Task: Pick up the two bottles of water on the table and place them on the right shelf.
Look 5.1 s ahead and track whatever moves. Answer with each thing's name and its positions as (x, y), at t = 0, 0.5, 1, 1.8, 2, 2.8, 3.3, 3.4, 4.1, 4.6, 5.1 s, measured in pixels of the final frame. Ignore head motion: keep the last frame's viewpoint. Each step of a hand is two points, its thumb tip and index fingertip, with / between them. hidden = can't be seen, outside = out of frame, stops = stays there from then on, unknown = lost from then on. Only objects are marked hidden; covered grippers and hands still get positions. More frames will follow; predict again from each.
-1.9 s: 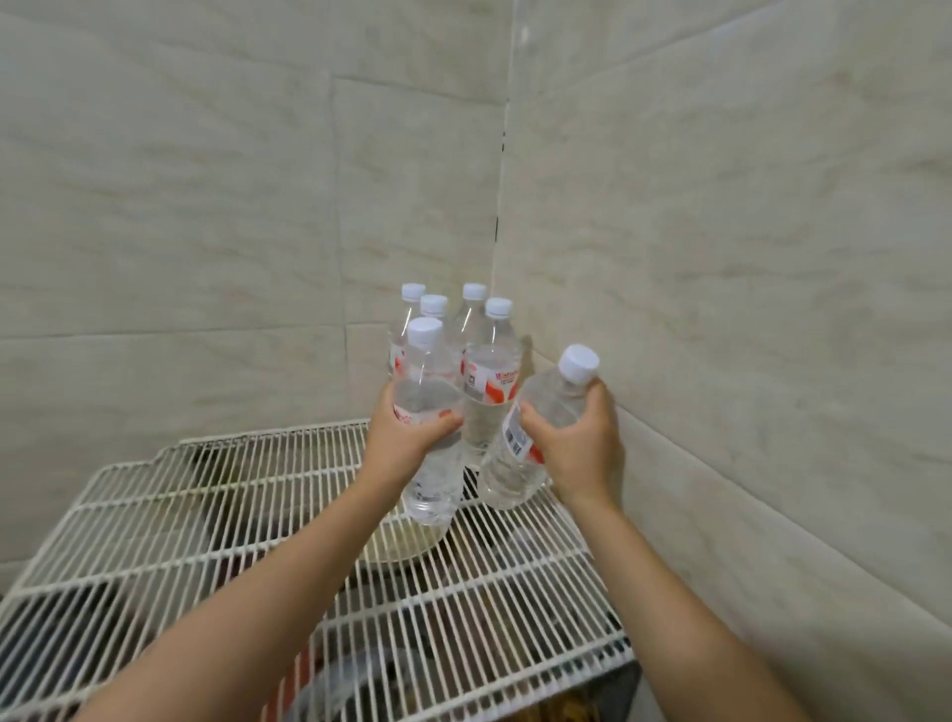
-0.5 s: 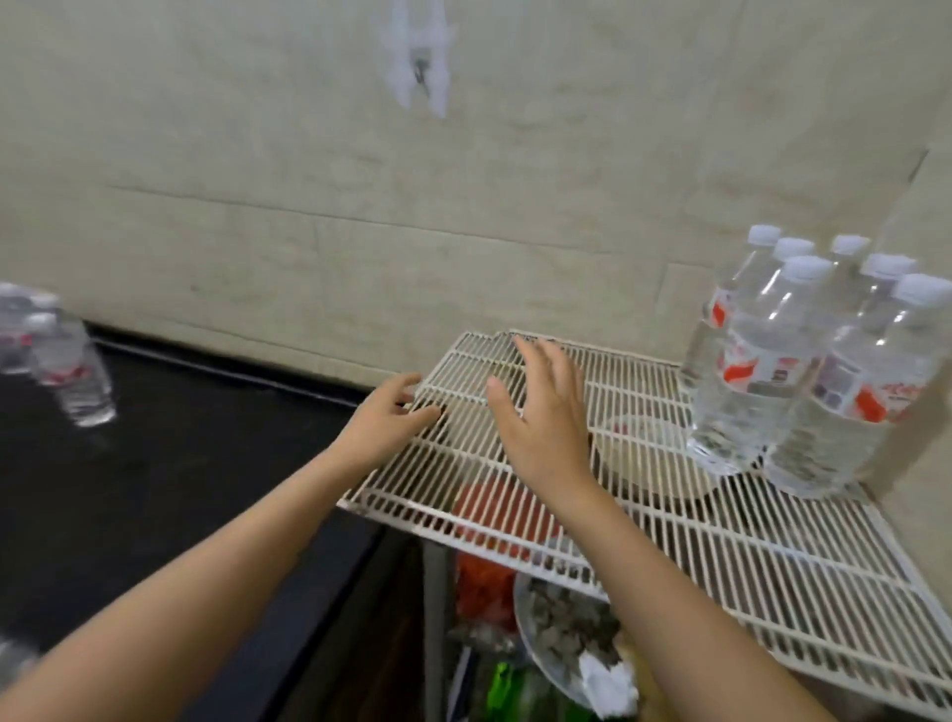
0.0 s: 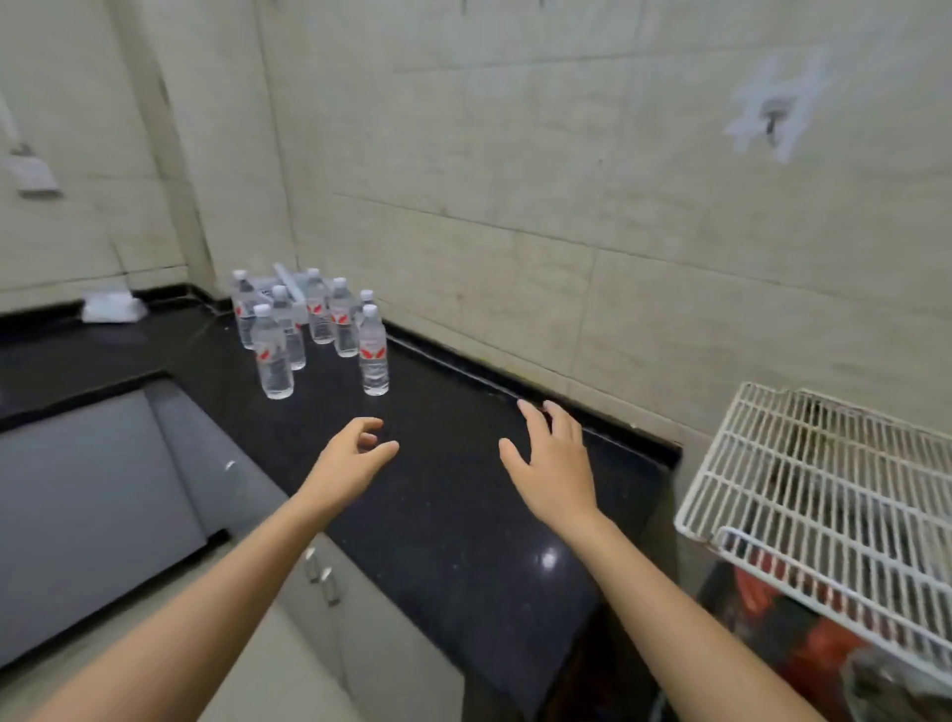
clear water bottle with red label: (245, 310) (245, 310) (245, 310) (245, 310) (245, 310) (245, 310) (245, 310) (245, 310) (244, 312) (213, 335) (160, 389)
clear water bottle with red label: (289, 327) (289, 327) (289, 327) (289, 327) (289, 327) (289, 327) (289, 327) (289, 327) (259, 332) (200, 341) (110, 437)
left hand: (396, 440)/(385, 421) (109, 522)/(107, 511) (93, 464)/(90, 462) outside (4, 421)/(2, 424) (166, 349)/(170, 350) (235, 311)/(228, 299) (241, 304)/(237, 288) (242, 307)/(248, 291) (214, 324)/(223, 311) (149, 372)/(172, 360)
right hand: (504, 434)/(522, 394) (292, 485)/(311, 447) (264, 422)/(275, 399) (144, 388)/(157, 373) (152, 384)/(169, 371) (231, 350)/(254, 341) (267, 332)/(300, 324) (269, 322)/(305, 312) (248, 328)/(266, 316) (188, 336)/(212, 320) (112, 423)/(122, 405)

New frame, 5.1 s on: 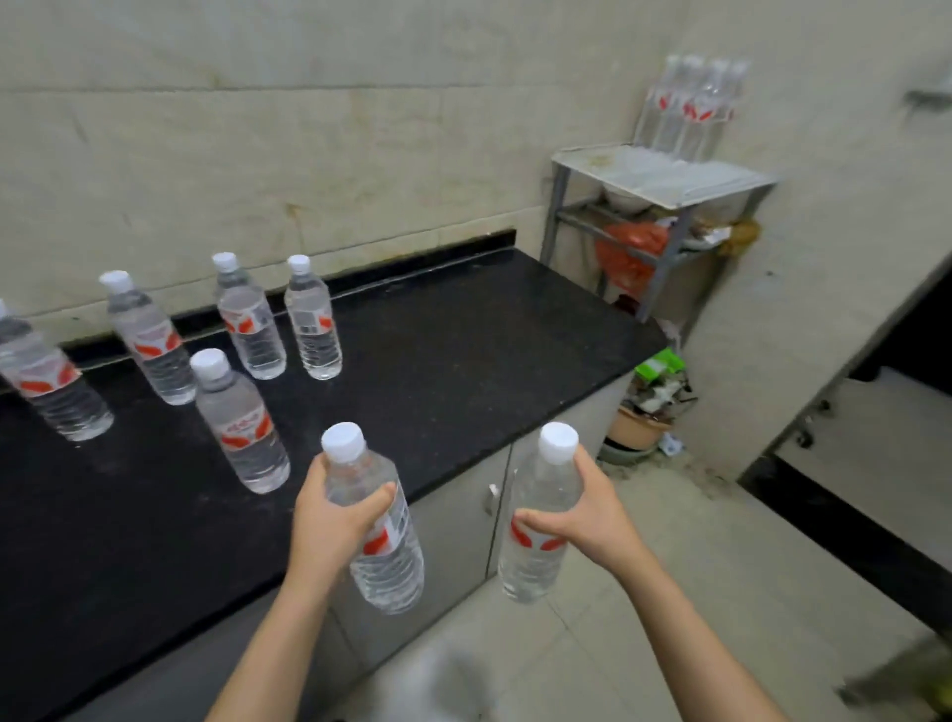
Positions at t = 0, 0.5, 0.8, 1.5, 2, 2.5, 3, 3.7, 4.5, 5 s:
clear water bottle with red label: (373, 521) (589, 448) (662, 379) (826, 328) (828, 195) (781, 114) (755, 113) (745, 116) (745, 115) hidden
clear water bottle with red label: (538, 515) (749, 485) (801, 408) (935, 352) (871, 234) (870, 110) (780, 107) (754, 118) (766, 106) hidden
left hand: (396, 489)/(368, 460) (617, 426)/(604, 399) (684, 358)/(673, 340) (841, 319)/(842, 297) (837, 185)/(822, 166) (782, 98)/(769, 88) (760, 96)/(749, 85) (751, 113)/(741, 84) (726, 146)/(702, 128) (699, 210)/(684, 204)
right hand: (514, 518)/(535, 464) (727, 477)/(758, 431) (781, 407)/(813, 361) (918, 347)/(938, 324) (861, 231)/(876, 207) (865, 103)/(890, 86) (769, 102)/(780, 81) (750, 109)/(738, 88) (750, 114)/(759, 99) (706, 170)/(703, 150)

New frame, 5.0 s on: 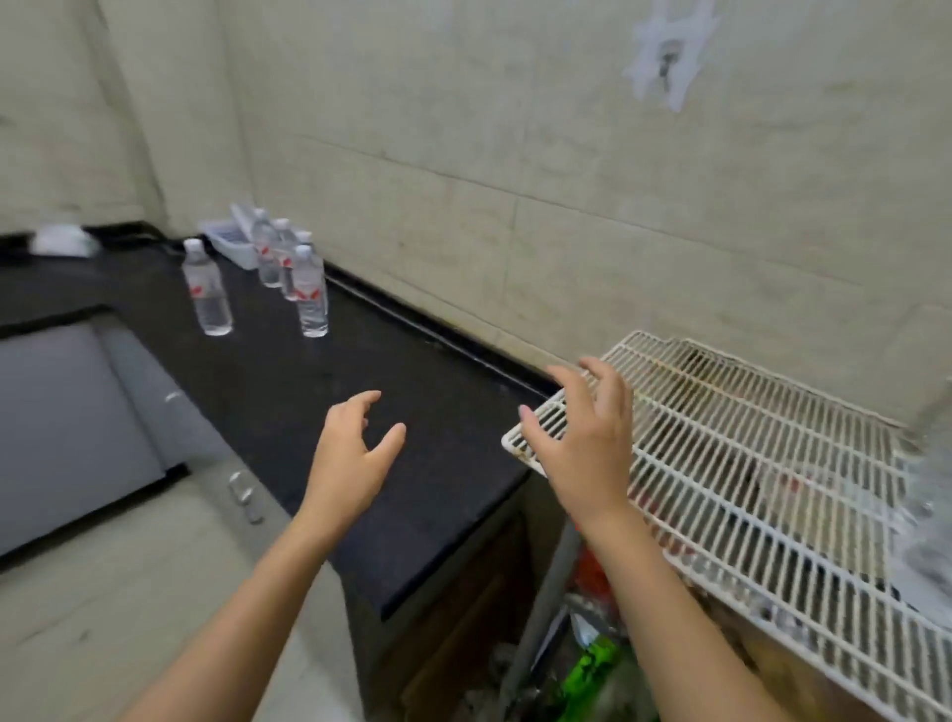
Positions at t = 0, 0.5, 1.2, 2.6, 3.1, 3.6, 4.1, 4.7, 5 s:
clear water bottle with red label: (207, 289) (207, 289) (207, 289) (207, 289) (219, 288) (222, 280) (207, 279) (188, 300) (127, 325)
clear water bottle with red label: (266, 249) (266, 249) (266, 249) (266, 249) (266, 249) (266, 249) (262, 250) (194, 276) (163, 296)
left hand: (398, 421)/(379, 386) outside outside (81, 303)/(82, 298) (165, 285)/(168, 277) (240, 252)/(247, 240) (259, 244)/(267, 234) (190, 269)/(208, 257) (150, 293)/(170, 275)
right hand: (527, 410)/(552, 375) (111, 413)/(121, 363) (27, 392)/(34, 344) (166, 309)/(207, 283) (201, 281)/(239, 267) (217, 274)/(243, 259) (203, 274)/(224, 261) (187, 289)/(211, 281) (125, 309)/(150, 308)

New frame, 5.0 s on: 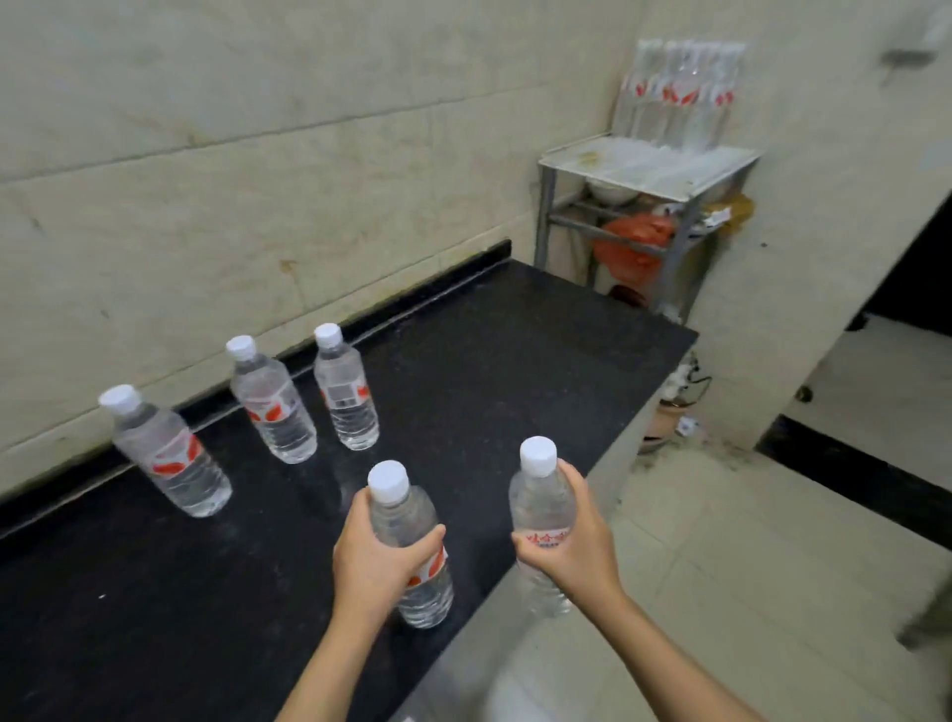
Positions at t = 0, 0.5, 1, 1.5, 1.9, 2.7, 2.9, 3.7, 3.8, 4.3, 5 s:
clear water bottle with red label: (543, 527) (861, 519) (949, 417) outside outside (838, 122) (843, 84) (742, 107) (741, 106) (752, 102) (752, 102)
clear water bottle with red label: (409, 546) (693, 497) (785, 407) (861, 349) (861, 291) (799, 118) (783, 94) (729, 111) (731, 110) (734, 109) (727, 116)
left hand: (443, 533)/(401, 499) (729, 490)/(698, 455) (818, 399)/(797, 370) (893, 339)/(873, 312) (884, 282)/(874, 258) (831, 103)/(807, 87) (816, 76)/(790, 61) (760, 86)/(729, 77) (763, 86)/(733, 73) (762, 103)/(737, 81) (745, 230)/(734, 227)
right hand: (512, 541)/(543, 459) (813, 522)/(890, 455) (905, 422)/outside outside outside (828, 128)/(856, 88) (830, 88)/(867, 51) (744, 106)/(742, 77) (745, 105)/(741, 77) (759, 112)/(757, 91) (735, 228)/(717, 221)

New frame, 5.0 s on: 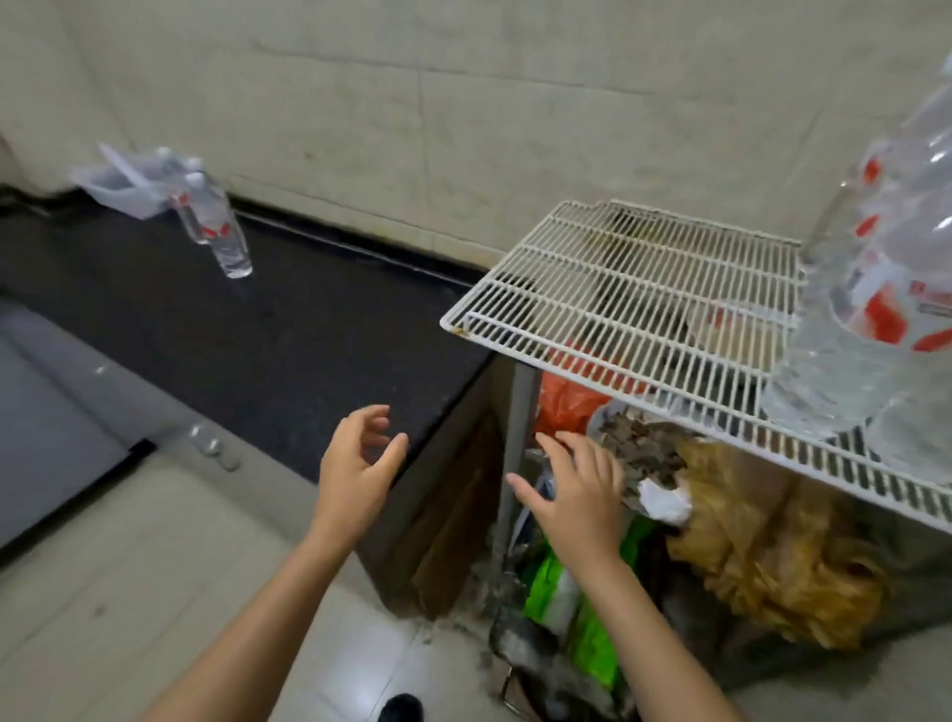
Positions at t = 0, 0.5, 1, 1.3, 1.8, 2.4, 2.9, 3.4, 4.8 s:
clear water bottle with red label: hidden (205, 204) (205, 204) (205, 204) (205, 204) (205, 204) (205, 204) (205, 204) (148, 229)
clear water bottle with red label: (219, 226) (219, 226) (219, 226) (219, 226) (219, 226) (219, 226) (219, 226) (219, 226) (149, 262)
left hand: (401, 434)/(394, 408) (162, 548)/(150, 527) outside outside outside outside (39, 294)/(47, 291) (147, 253)/(154, 241) (146, 230)/(171, 208)
right hand: (511, 474)/(540, 447) (280, 529)/(307, 470) (69, 585)/(106, 531) outside/(26, 490) outside (38, 308)/(65, 296) (115, 300)/(145, 292) (178, 239)/(214, 218) (142, 245)/(155, 245)

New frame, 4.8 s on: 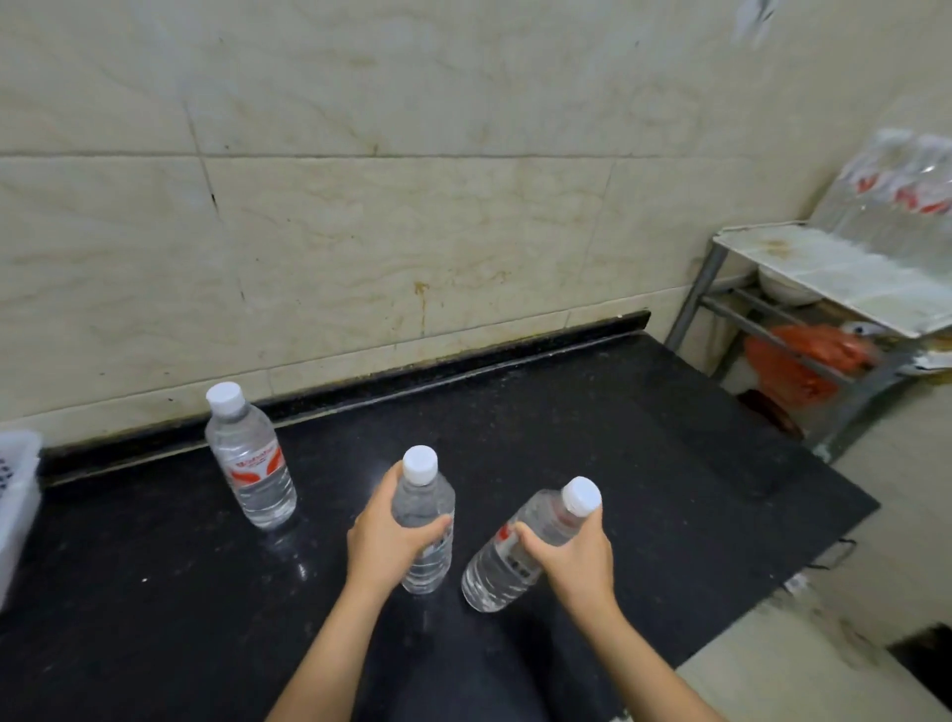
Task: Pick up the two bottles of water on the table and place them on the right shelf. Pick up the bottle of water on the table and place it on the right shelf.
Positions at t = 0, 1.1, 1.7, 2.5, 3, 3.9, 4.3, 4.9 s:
clear water bottle with red label: (424, 521) outside outside outside (907, 205) (906, 203) (906, 203) hidden
clear water bottle with red label: (528, 546) outside outside outside (896, 213) (919, 204) (919, 204) hidden
left hand: (449, 517)/(412, 461) outside outside outside (921, 189)/(891, 161) (887, 236)/(848, 218) (881, 314)/(865, 305) outside
right hand: (512, 532)/(556, 505) outside outside outside (916, 179)/(929, 162) (916, 234)/(914, 209) (910, 281)/(885, 260) outside/(927, 411)

